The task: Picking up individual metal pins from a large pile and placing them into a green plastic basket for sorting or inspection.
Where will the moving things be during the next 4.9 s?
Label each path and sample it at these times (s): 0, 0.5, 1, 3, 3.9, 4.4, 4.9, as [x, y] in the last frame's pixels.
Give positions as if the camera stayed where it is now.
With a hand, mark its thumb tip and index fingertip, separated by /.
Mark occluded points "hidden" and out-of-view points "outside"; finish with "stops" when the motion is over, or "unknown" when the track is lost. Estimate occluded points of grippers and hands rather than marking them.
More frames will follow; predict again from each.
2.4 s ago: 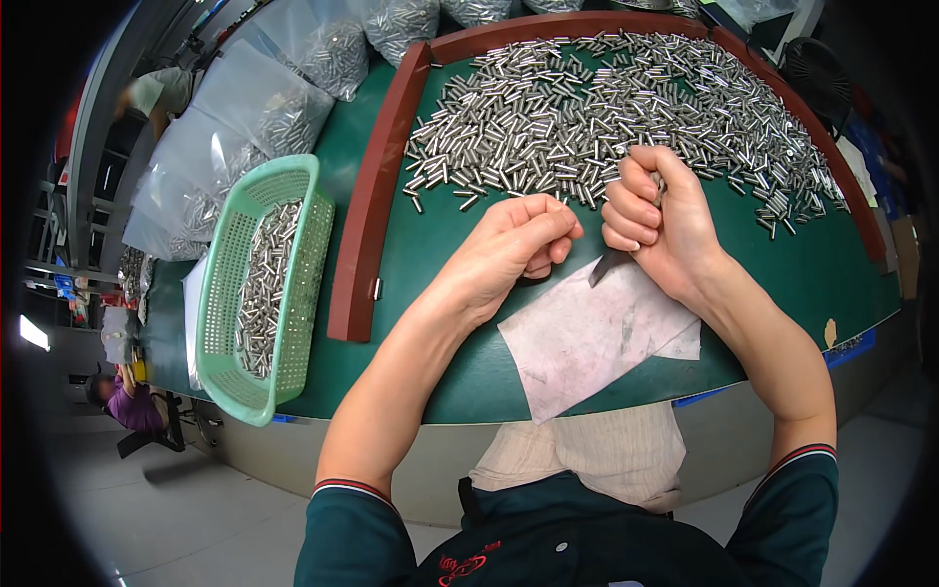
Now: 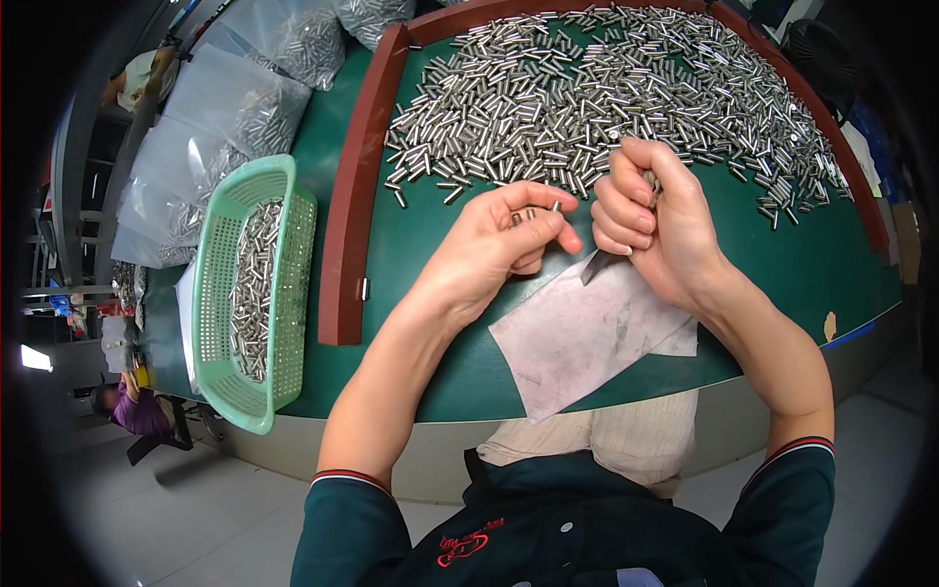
handful of metal pins: [531, 220] [524, 223] [524, 224] [509, 199] [495, 208] [491, 196] [462, 181]
left hand: [561, 217]/[572, 207] [481, 149]/[561, 177] [482, 147]/[565, 177] [531, 186]/[546, 176] [504, 189]/[505, 177] [483, 172]/[509, 162] [479, 142]/[492, 176]

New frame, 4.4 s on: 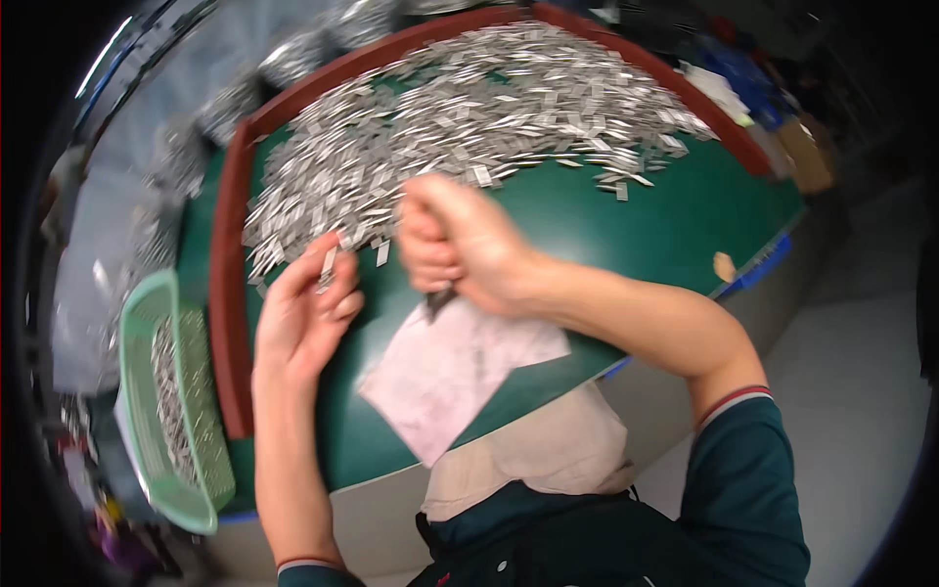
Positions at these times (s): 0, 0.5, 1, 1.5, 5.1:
handful of metal pins: [327, 271] [300, 265] [315, 270] [339, 269] [336, 277]
left hand: [314, 251]/[336, 235] [304, 226]/[324, 253] [339, 250]/[325, 252] [345, 251]/[352, 241] [332, 243]/[350, 244]

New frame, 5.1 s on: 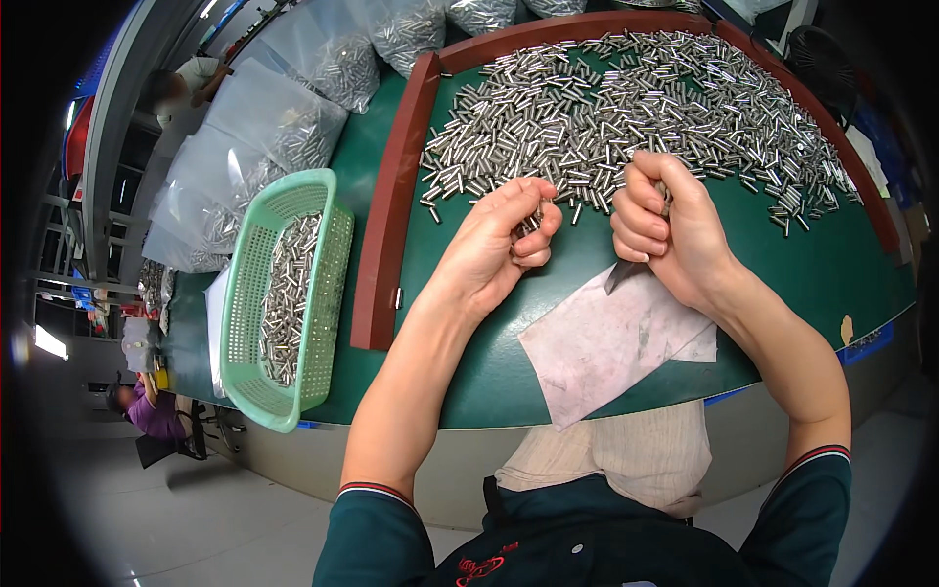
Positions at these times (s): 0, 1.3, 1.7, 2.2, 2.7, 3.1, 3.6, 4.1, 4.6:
handful of metal pins: [528, 220] [282, 271] [219, 295] hidden hidden hidden hidden hidden hidden
left hand: [534, 187]/[550, 194] [261, 231]/[285, 215] [201, 266]/[218, 256] [260, 293]/[239, 281] [446, 220]/[444, 200] [590, 151]/[563, 99] [594, 209]/[576, 149] [581, 263]/[567, 194] [549, 233]/[511, 168]

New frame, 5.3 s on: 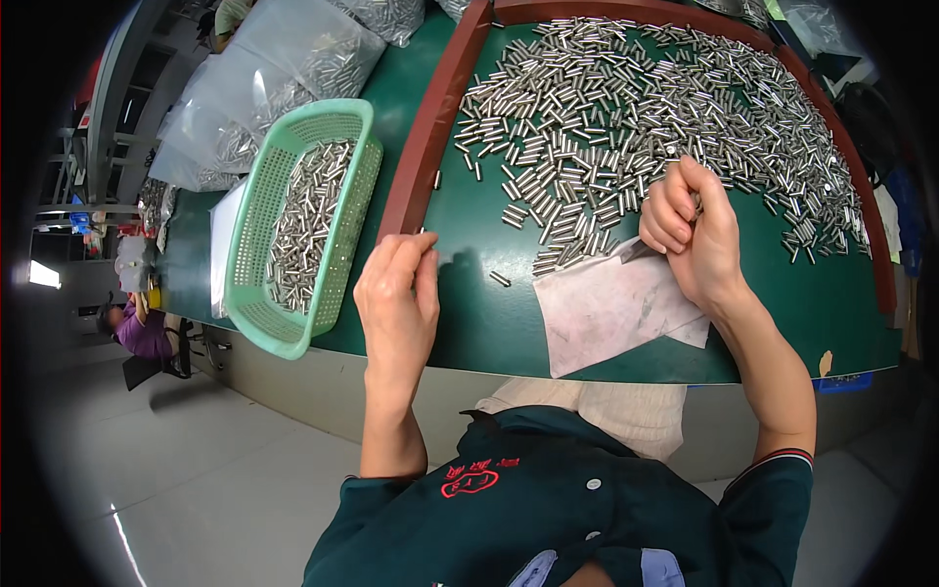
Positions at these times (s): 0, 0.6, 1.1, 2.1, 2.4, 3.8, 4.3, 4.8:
small bunch of metal pins: hidden hidden [560, 205] [572, 217] [566, 223] [557, 224] [550, 237] [554, 234]
left hand: [425, 252]/[427, 238] [503, 278]/[495, 272] [591, 202]/[587, 200] [577, 215]/[585, 209] [573, 214]/[585, 202] [567, 212]/[564, 206] [576, 242]/[569, 221] [568, 236]/[562, 223]

